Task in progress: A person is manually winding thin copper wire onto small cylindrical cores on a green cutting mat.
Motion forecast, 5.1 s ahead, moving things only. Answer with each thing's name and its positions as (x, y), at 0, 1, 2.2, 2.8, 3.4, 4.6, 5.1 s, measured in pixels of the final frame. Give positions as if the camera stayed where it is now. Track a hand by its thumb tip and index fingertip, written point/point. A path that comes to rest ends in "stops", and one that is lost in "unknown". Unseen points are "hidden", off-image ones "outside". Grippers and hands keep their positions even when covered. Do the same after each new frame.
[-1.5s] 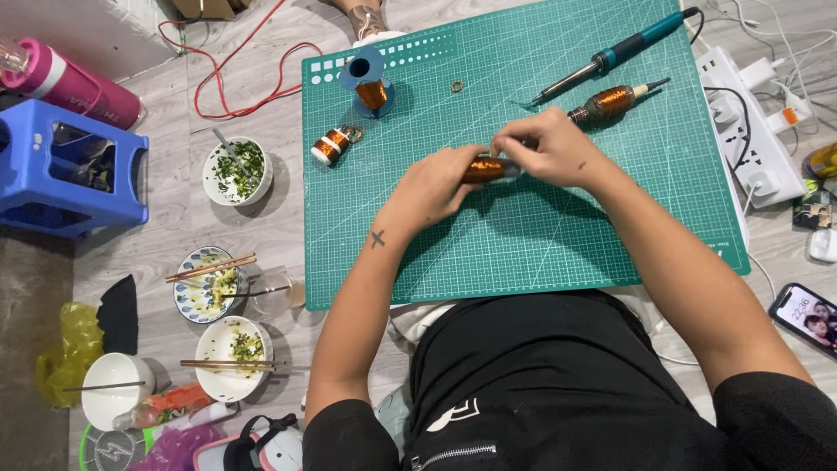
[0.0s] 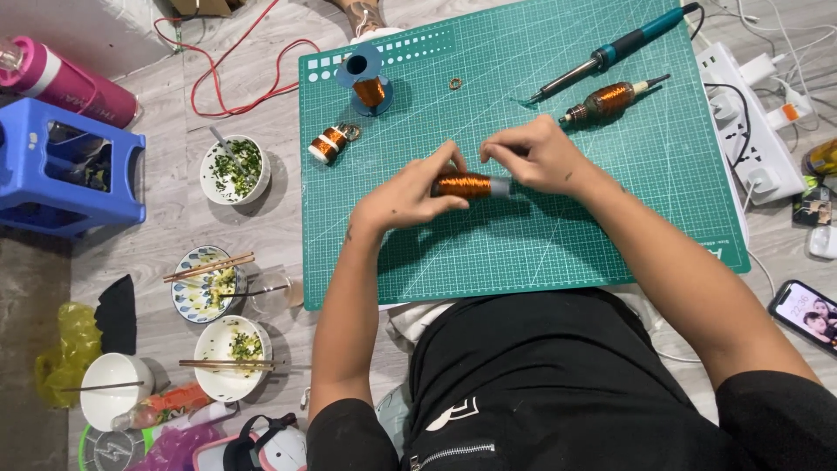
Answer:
grey tube wound with copper wire: (469, 186) (460, 167) (449, 147) (449, 141) (445, 138) (442, 153) (458, 195)
left hand: (463, 202)/(463, 170) (456, 183)/(451, 155) (450, 165)/(439, 136) (456, 163)/(443, 136) (454, 159)/(439, 132) (443, 173)/(432, 146) (451, 210)/(450, 182)
right hand: (488, 147)/(477, 159) (481, 167)/(468, 176) (475, 180)/(466, 186) (478, 178)/(462, 182) (481, 180)/(467, 187) (469, 177)/(463, 188) (477, 162)/(465, 175)

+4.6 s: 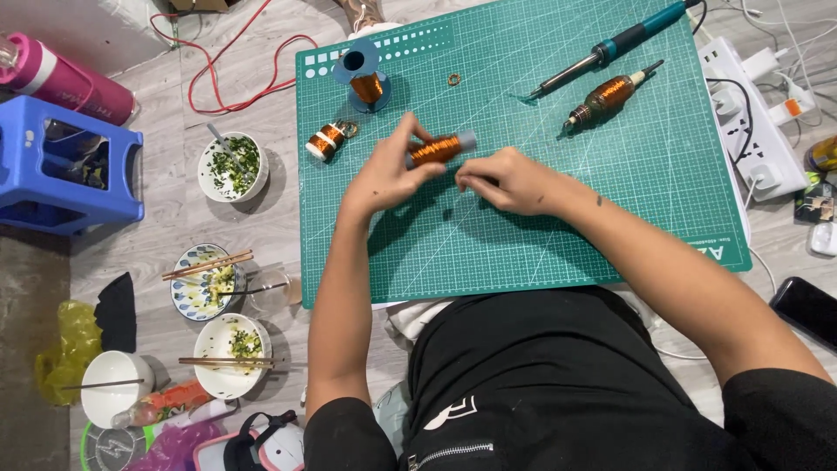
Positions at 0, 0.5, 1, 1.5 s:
grey tube wound with copper wire: (441, 150) (456, 192) (460, 178) (449, 156)
left hand: (441, 170)/(431, 143) (450, 208)/(449, 179) (456, 191)/(451, 163) (450, 174)/(441, 146)
right hand: (468, 174)/(462, 185) (476, 159)/(464, 172) (480, 158)/(473, 171) (478, 168)/(477, 183)

